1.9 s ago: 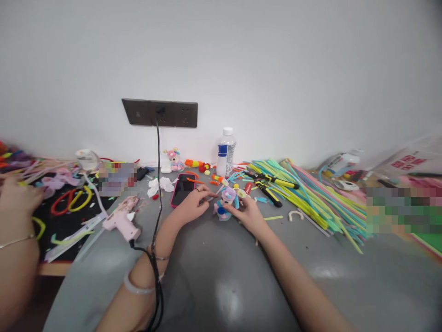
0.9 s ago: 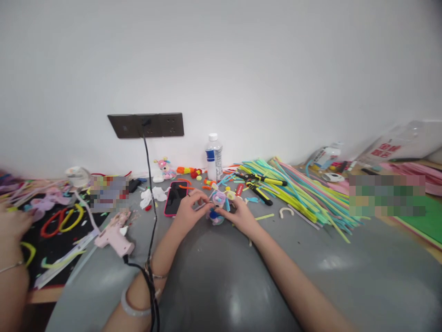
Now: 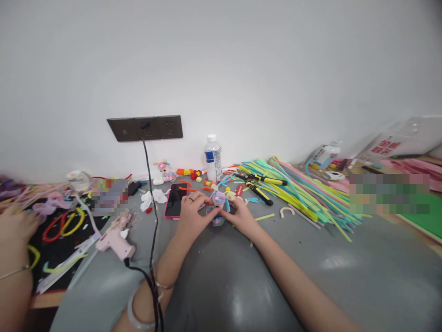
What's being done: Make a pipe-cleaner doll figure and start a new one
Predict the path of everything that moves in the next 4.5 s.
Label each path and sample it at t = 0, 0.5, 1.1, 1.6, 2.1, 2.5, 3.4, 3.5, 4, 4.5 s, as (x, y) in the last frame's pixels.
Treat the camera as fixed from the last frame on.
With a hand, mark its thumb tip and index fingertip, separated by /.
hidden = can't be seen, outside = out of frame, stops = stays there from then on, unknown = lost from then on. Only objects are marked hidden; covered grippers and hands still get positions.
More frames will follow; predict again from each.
left hand: (217, 206)/(210, 207) (220, 205)/(213, 210) (197, 199)/(197, 204) (210, 203)/(209, 192) (216, 205)/(214, 197) (214, 204)/(213, 194) (210, 203)/(210, 192) (208, 202)/(208, 193) (205, 200)/(207, 194) (206, 201)/(208, 197)

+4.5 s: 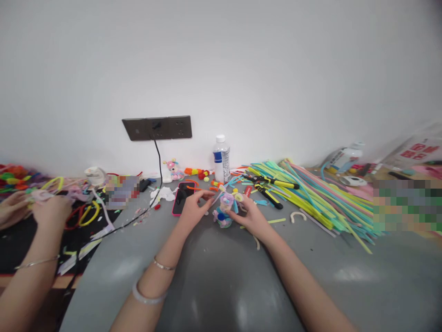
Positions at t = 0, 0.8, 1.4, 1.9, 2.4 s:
left hand: (213, 200)/(215, 197) (212, 199)/(213, 197) (204, 192)/(205, 191) (144, 252)/(139, 250) (144, 286)/(142, 277)
right hand: (225, 210)/(227, 202) (225, 213)/(226, 199) (298, 203)/(290, 211) (237, 202)/(236, 201) (252, 184)/(253, 185)

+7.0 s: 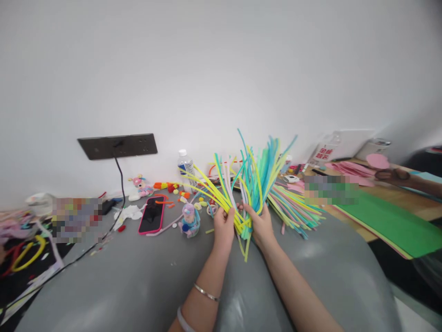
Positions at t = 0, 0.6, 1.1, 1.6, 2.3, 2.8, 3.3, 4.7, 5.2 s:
teal and yellow pipe-cleaner bundle: (245, 191) (239, 192) (241, 190) (241, 190) (235, 186) (260, 158) (244, 195) (219, 185) (219, 185)
multicolor pastel pipe-cleaner bundle: (292, 204) (292, 204) (292, 204) (292, 204) (292, 204) (292, 204) (292, 204) (279, 183) (234, 208)
left hand: (236, 207)/(235, 209) (239, 209)/(234, 207) (243, 209)/(239, 205) (240, 209)/(237, 205) (244, 217)/(247, 212) (249, 213)/(250, 206) (248, 212)/(243, 203) (254, 218)/(249, 204) (239, 207)/(231, 201)
right hand: (243, 203)/(247, 199) (237, 206)/(243, 198) (243, 203)/(244, 198) (242, 204)/(243, 198) (229, 212)/(235, 203) (249, 181)/(254, 191) (248, 209)/(249, 199) (275, 186)/(273, 189) (240, 206)/(238, 207)

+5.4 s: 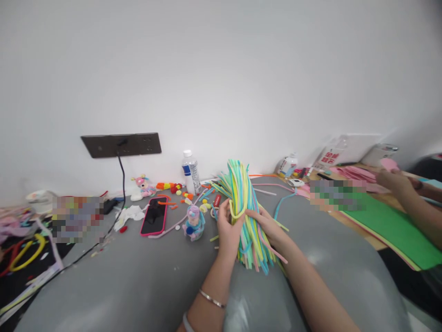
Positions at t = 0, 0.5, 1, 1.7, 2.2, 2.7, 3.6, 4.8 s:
multicolor pastel pipe-cleaner bundle: (247, 215) (254, 215) (257, 213) (257, 210) (245, 215) (243, 215) (245, 216) hidden
left hand: (245, 210)/(231, 200) (247, 211)/(236, 202) (239, 206)/(236, 203) (256, 216)/(239, 203) (257, 218)/(251, 212) (255, 216)/(251, 209) (264, 223)/(259, 214) (176, 302)/(182, 287)
right hand: (243, 211)/(239, 209) (254, 206)/(243, 207) (252, 212)/(248, 206) (251, 208)/(248, 203) (252, 208)/(248, 208) (250, 210)/(247, 209) (248, 211)/(245, 205) unknown

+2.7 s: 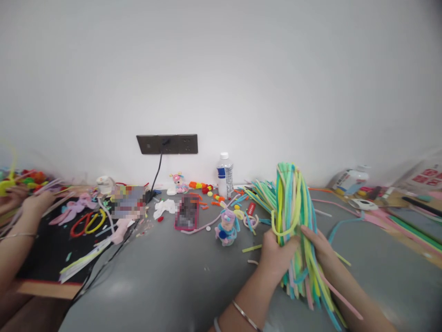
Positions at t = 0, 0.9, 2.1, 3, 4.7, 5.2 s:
multicolor pastel pipe-cleaner bundle: (296, 231) (299, 233) hidden (291, 206) (290, 202) (290, 202)
left hand: (303, 235)/(296, 225) (319, 246)/(308, 233) (211, 302)/(215, 288) (185, 257)/(191, 258) unknown

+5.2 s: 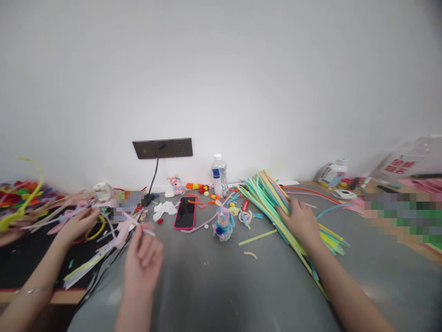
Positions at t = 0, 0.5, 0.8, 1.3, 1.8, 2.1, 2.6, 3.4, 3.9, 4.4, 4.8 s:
long lilac pipe cleaner: hidden (194, 225) (208, 215) (218, 198) (218, 193) (172, 202) (174, 184) (204, 216) (207, 211) (208, 219) (208, 219)
right hand: (278, 206)/(286, 201) (278, 206)/(286, 201) (278, 206)/(286, 201) (278, 206)/(286, 201) (278, 206)/(285, 200) (278, 206)/(285, 201) (278, 206)/(286, 201) (279, 205)/(286, 200) (279, 205)/(285, 200) (279, 205)/(286, 200) (251, 215)/(245, 213)

